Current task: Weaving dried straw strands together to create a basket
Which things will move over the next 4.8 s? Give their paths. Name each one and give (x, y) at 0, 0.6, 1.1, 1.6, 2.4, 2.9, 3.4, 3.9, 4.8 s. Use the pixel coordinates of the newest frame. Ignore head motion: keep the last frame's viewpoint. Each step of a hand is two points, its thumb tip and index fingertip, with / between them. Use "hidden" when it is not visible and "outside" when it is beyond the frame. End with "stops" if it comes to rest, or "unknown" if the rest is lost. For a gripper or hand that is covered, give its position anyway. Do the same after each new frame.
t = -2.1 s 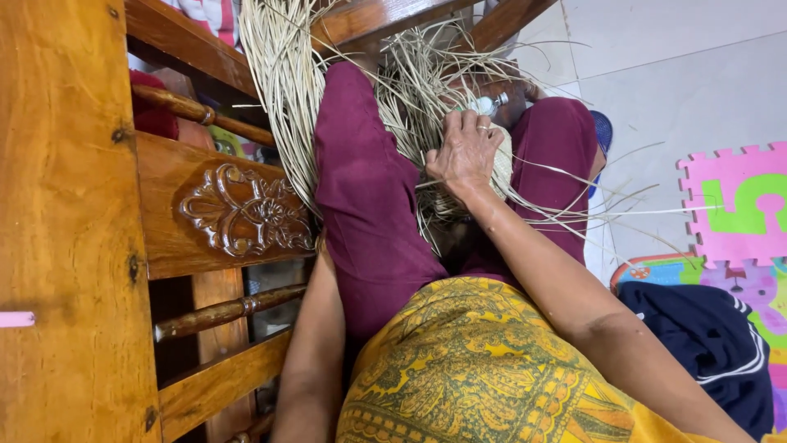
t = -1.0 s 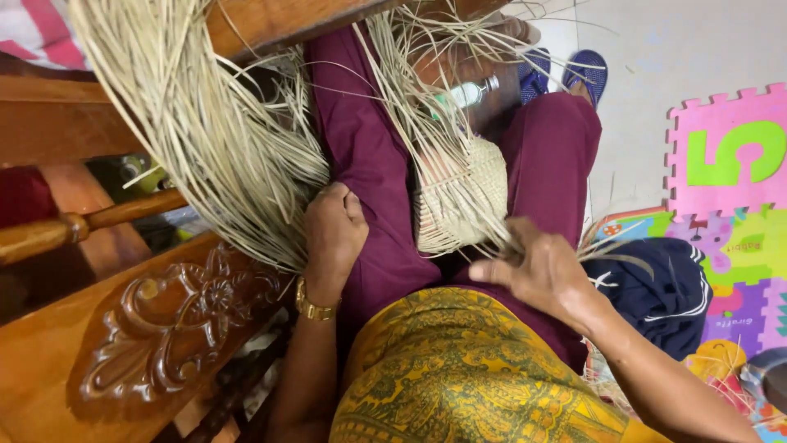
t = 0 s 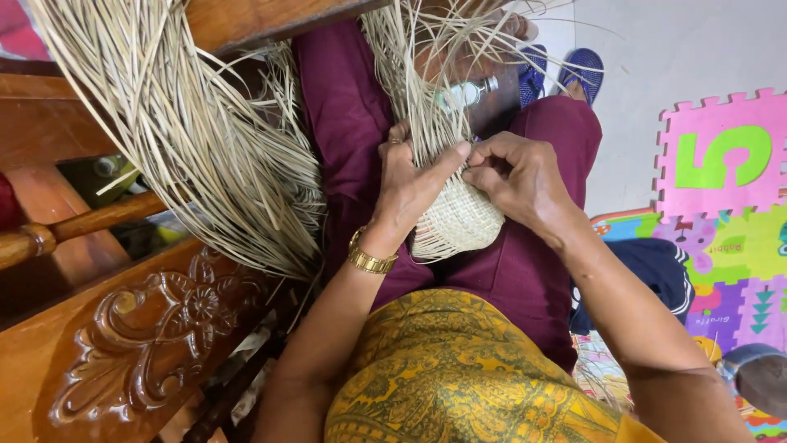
left hand: (473, 148)/(451, 139) (423, 207)/(413, 182) (400, 187)/(409, 181) (426, 194)/(422, 174) (433, 192)/(428, 183) (428, 189)/(430, 184) (431, 194)/(429, 188) (434, 188)/(436, 180) (436, 182)/(435, 178)
right hand: (467, 170)/(468, 163) (450, 199)/(444, 178) (438, 201)/(439, 162) (423, 146)/(431, 143) (410, 156)/(424, 145) (442, 202)/(440, 194) (471, 173)/(471, 155) (441, 182)/(441, 181) (443, 177)/(438, 166)

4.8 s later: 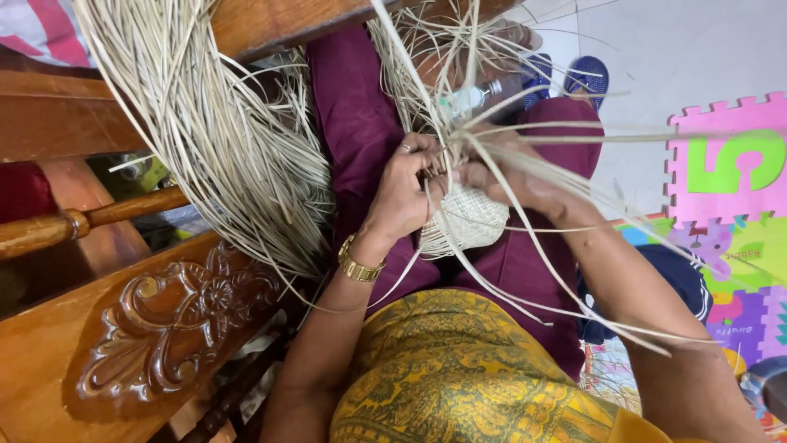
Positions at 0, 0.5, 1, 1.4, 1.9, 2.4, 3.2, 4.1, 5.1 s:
left hand: (445, 176)/(444, 172) (456, 180)/(451, 174) (454, 174)/(449, 174) (461, 168)/(446, 174) (465, 175)/(452, 177) (471, 171)/(459, 161) (430, 151)/(429, 127) (474, 164)/(467, 144) (478, 172)/(445, 136)
right hand: (451, 169)/(446, 160) (470, 166)/(462, 149) (461, 128)/(461, 131) (476, 145)/(468, 143) (477, 124)/(474, 129) (473, 198)/(472, 184) (605, 308)/(582, 277) (471, 163)/(470, 151) (572, 161)/(563, 150)

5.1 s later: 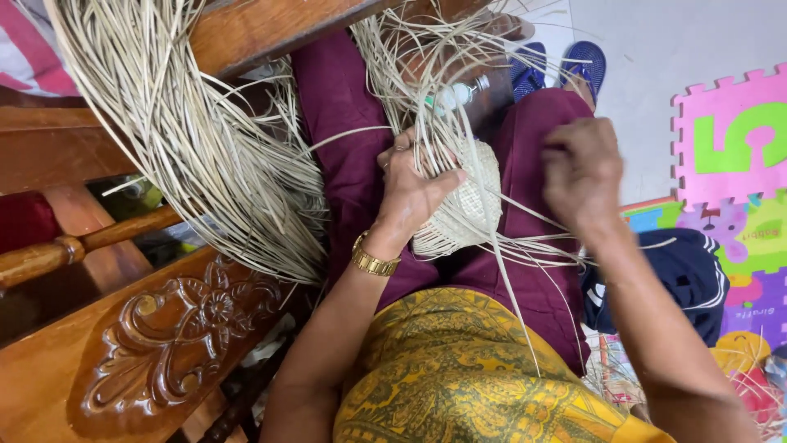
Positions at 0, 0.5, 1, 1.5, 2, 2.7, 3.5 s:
partly woven straw basket: (457, 199) (450, 206) (455, 193) (438, 212) (438, 205) (451, 210) (461, 193)
left hand: (466, 175)/(431, 141) (467, 164)/(450, 149) (446, 148)/(432, 141) (411, 189)/(416, 187) (393, 195)/(400, 196) (407, 225)/(415, 225) (387, 204)/(398, 199)
right hand: (562, 158)/(552, 147) (456, 167)/(457, 165) (342, 236)/(340, 243) (417, 226)/(431, 173) (420, 227)/(434, 176) (447, 223)/(455, 176) (487, 191)/(480, 142)

